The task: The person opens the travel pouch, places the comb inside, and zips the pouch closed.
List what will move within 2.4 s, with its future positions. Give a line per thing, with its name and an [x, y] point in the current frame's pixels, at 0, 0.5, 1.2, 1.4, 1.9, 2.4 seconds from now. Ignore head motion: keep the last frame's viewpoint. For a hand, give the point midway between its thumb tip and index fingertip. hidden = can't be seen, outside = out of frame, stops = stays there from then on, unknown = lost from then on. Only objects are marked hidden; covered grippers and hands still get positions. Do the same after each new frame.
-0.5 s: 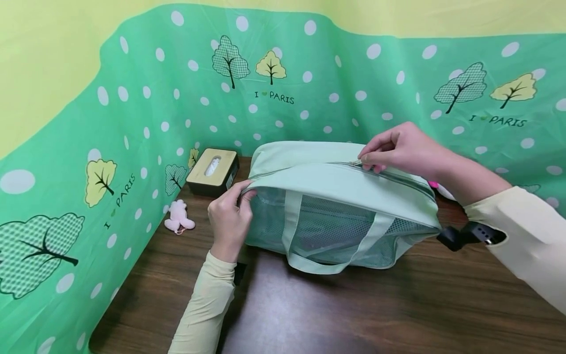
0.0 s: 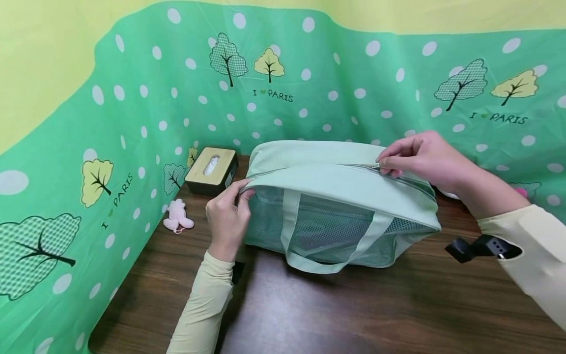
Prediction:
right hand: [388, 164] [413, 171] [444, 187] [453, 194] [466, 198] [467, 211]

